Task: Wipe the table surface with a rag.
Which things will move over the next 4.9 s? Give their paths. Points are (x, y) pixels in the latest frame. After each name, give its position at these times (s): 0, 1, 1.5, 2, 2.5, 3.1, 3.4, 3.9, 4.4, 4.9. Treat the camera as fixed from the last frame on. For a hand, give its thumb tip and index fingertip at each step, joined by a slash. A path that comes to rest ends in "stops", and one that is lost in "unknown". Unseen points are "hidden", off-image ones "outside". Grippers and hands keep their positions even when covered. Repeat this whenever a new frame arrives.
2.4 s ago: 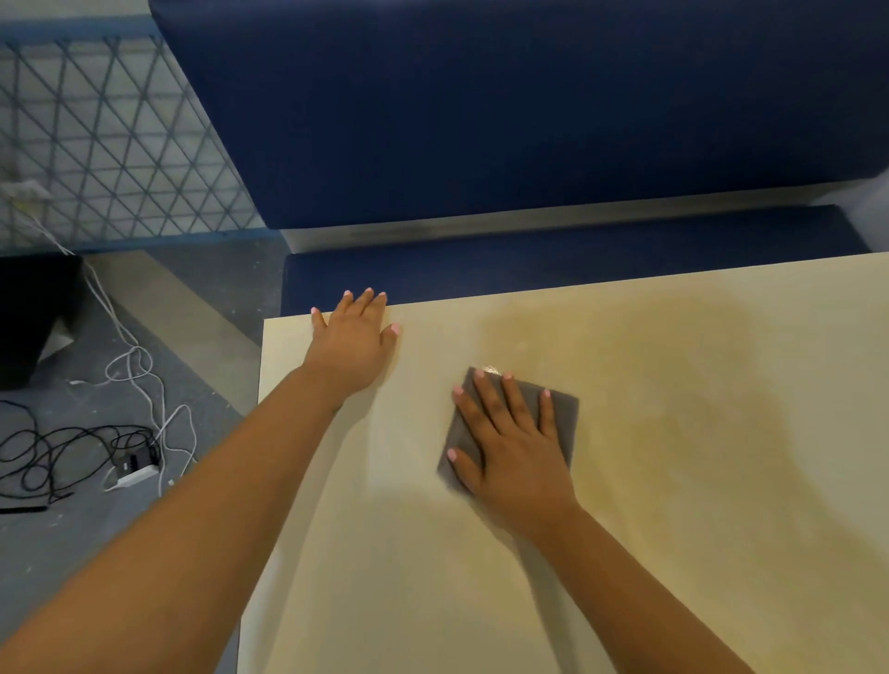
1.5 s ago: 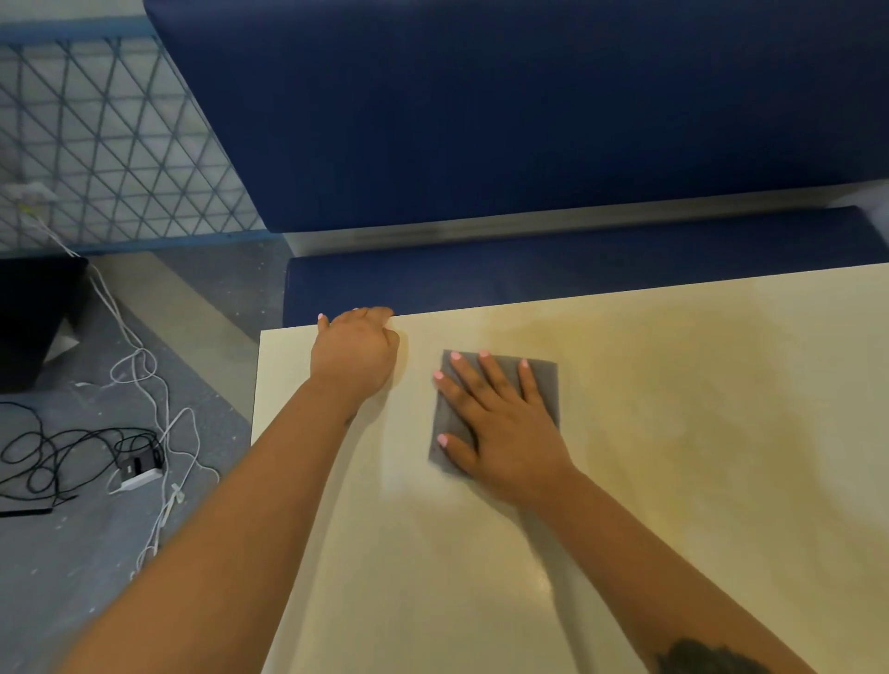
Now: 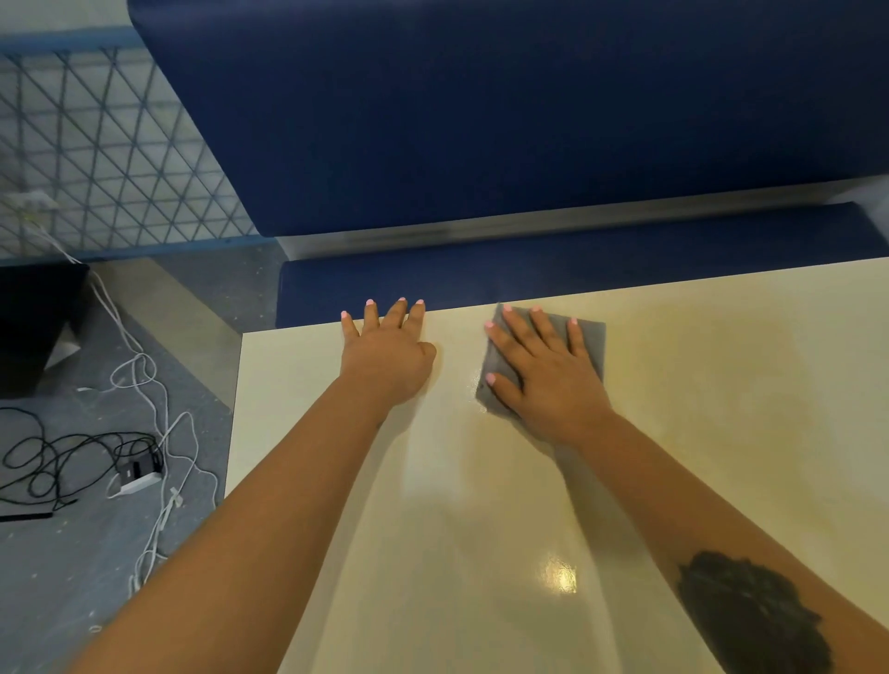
folded gray rag: (542, 367) (574, 385) (597, 376) (617, 370) (607, 377) (605, 395) (607, 477) (632, 539) (646, 582) (655, 626)
left hand: (423, 333)/(416, 294) (422, 333)/(416, 295) (437, 330)/(416, 297) (470, 329)/(457, 292) (472, 333)/(458, 291) (474, 349)/(456, 305) (465, 383)/(438, 339) (489, 437)/(449, 375) (489, 458)/(452, 393) (492, 460)/(449, 392)
right hand: (492, 370)/(493, 314) (526, 375)/(536, 322) (549, 376)/(551, 322) (569, 374)/(564, 319) (560, 383)/(552, 326) (555, 390)/(557, 337) (550, 492)/(539, 423) (569, 558)/(559, 482) (578, 597)/(571, 516) (582, 634)/(583, 547)

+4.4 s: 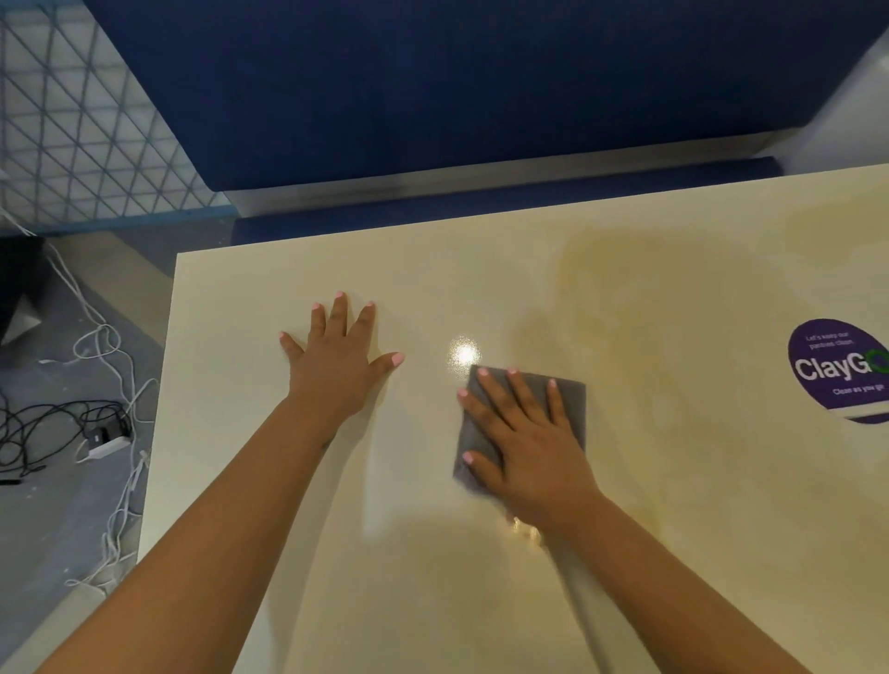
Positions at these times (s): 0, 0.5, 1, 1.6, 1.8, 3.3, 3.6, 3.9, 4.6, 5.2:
folded gray rag: (521, 432) (524, 463) (534, 492) (564, 517) (514, 510) (505, 595) outside outside outside (692, 629)
left hand: (397, 347)/(367, 296) (398, 347)/(362, 294) (404, 396)/(395, 357) (389, 455)/(410, 429) (396, 473)/(415, 446) (346, 608)/(364, 563) (364, 631)/(382, 587) (426, 652)/(416, 576) (457, 650)/(437, 588) (548, 638)/(555, 581)
right hand: (465, 447)/(464, 388) (467, 474)/(472, 410) (472, 499)/(481, 435) (501, 510)/(520, 446) (450, 505)/(474, 439) (437, 613)/(445, 530) outside/(454, 656) outside/(465, 636) outside/(612, 592) (625, 594)/(655, 527)

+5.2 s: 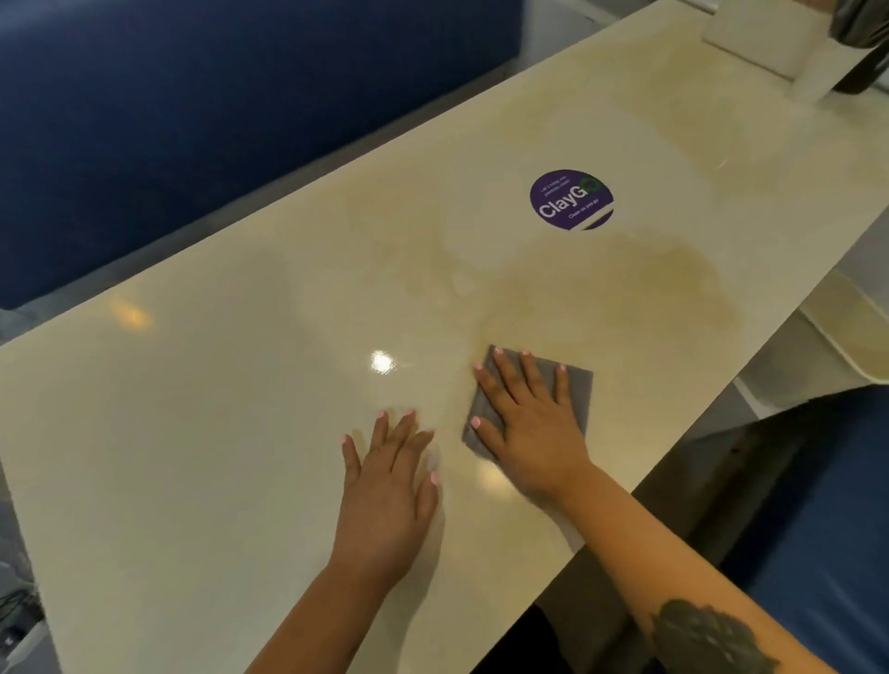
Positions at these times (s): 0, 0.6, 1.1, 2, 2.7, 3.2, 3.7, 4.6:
folded gray rag: (528, 409) (496, 394) (516, 371) (526, 413) (585, 373) (602, 373) (622, 384) (613, 318)
left hand: (430, 470)/(430, 436) (539, 400)/(537, 351) (558, 385)/(556, 342) (573, 432)/(570, 379) (626, 389)/(624, 348) (645, 389)/(645, 345) (669, 407)/(672, 361) (655, 328)/(645, 291)
right hand: (477, 413)/(480, 359) (565, 343)/(574, 313) (637, 344)/(636, 318) (675, 343)/(705, 325) (681, 343)/(705, 324) (680, 346)/(704, 324) (728, 334)/(742, 306) (756, 341)/(758, 322)

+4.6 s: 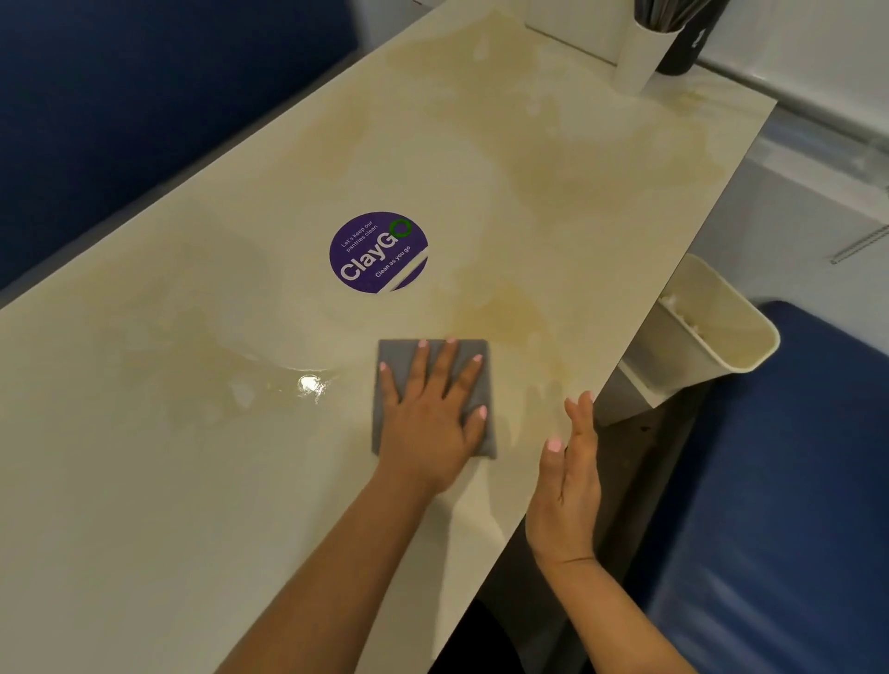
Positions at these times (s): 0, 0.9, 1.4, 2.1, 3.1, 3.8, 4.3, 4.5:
folded gray rag: (433, 397) (415, 424) (338, 419) (269, 386) (176, 391) (176, 327) (166, 322) (102, 342)
left hand: (477, 405)/(468, 356) (461, 431)/(451, 378) (385, 419)/(370, 369) (313, 381)/(298, 338) (228, 374)/(202, 327) (222, 308)/(191, 268) (211, 300)/(178, 261) (148, 313)/(106, 281)
right hand: (556, 436)/(571, 395) (521, 429)/(534, 391) (512, 422)/(545, 390) (490, 406)/(528, 380) (312, 302)/(322, 257) (307, 302)/(322, 257) stops

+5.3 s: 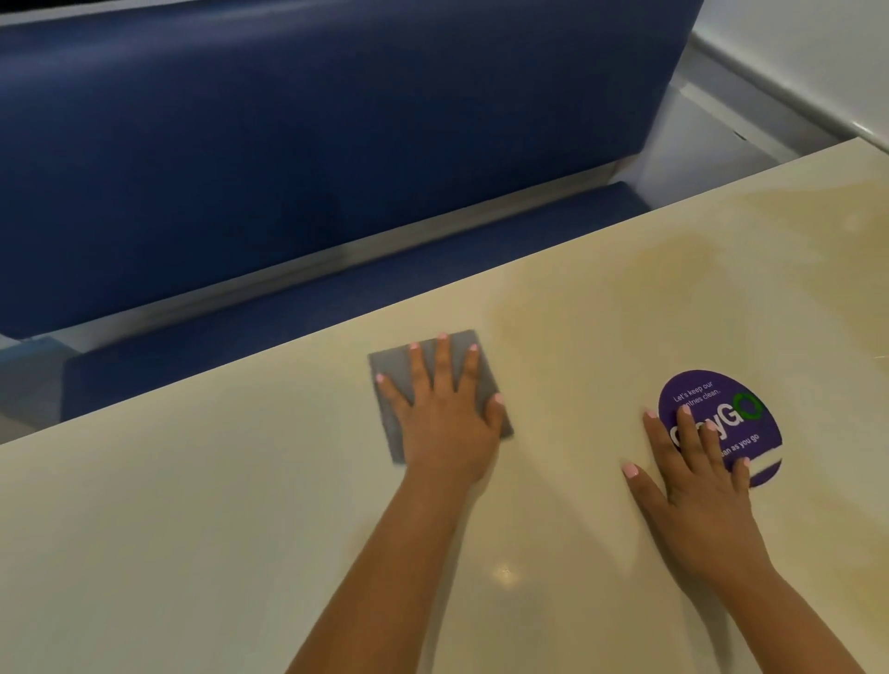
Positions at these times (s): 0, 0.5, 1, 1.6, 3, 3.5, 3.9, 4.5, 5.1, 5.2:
folded gray rag: (439, 397) (417, 391) (459, 377) (490, 364) (594, 356) (564, 375) (556, 369) (571, 453) (612, 571) (647, 592)
left hand: (492, 387)/(467, 334) (472, 378)/(440, 328) (509, 362)/(477, 315) (541, 350)/(509, 307) (641, 350)/(618, 301) (616, 370)/(578, 323) (603, 363)/(580, 317) (629, 449)/(586, 390) (686, 589)/(641, 515) (722, 618)/(682, 539)
right hand: (638, 464)/(654, 408) (637, 462)/(657, 407) (644, 460)/(664, 401) (687, 460)/(670, 403) (668, 438)/(634, 459) (722, 444)/(689, 391) (758, 455)/(758, 403) (826, 499)/(842, 442) outside outside

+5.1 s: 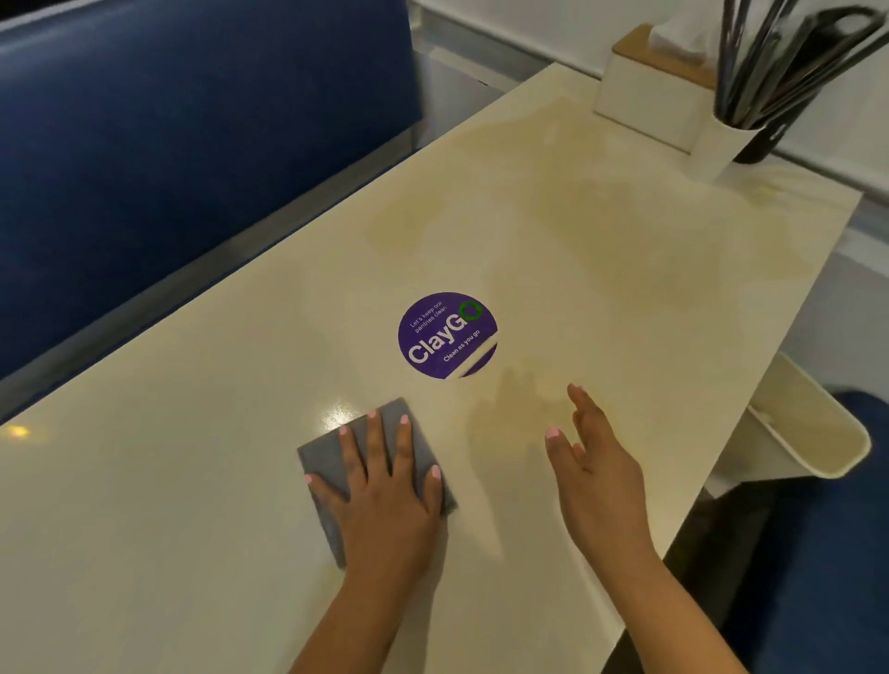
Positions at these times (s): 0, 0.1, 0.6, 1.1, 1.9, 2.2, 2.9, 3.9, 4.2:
folded gray rag: (376, 481) (408, 484) (444, 500) (482, 480) (590, 490) (566, 430) (610, 389) (547, 405) (590, 354)
left hand: (431, 469)/(402, 428) (462, 479)/(437, 433) (500, 496)/(472, 445) (537, 478)/(507, 430) (657, 499)/(625, 455) (619, 430)/(589, 383) (644, 380)/(604, 334) (426, 337)/(428, 315) (441, 343)/(445, 320)
right hand: (550, 424)/(571, 375) (555, 441)/(578, 391) (618, 446)/(638, 400) (669, 429)/(689, 389) (689, 439)/(712, 396) (709, 437)/(728, 394) (670, 380)/(662, 348) (505, 397)/(506, 365) (553, 336)/(556, 304)

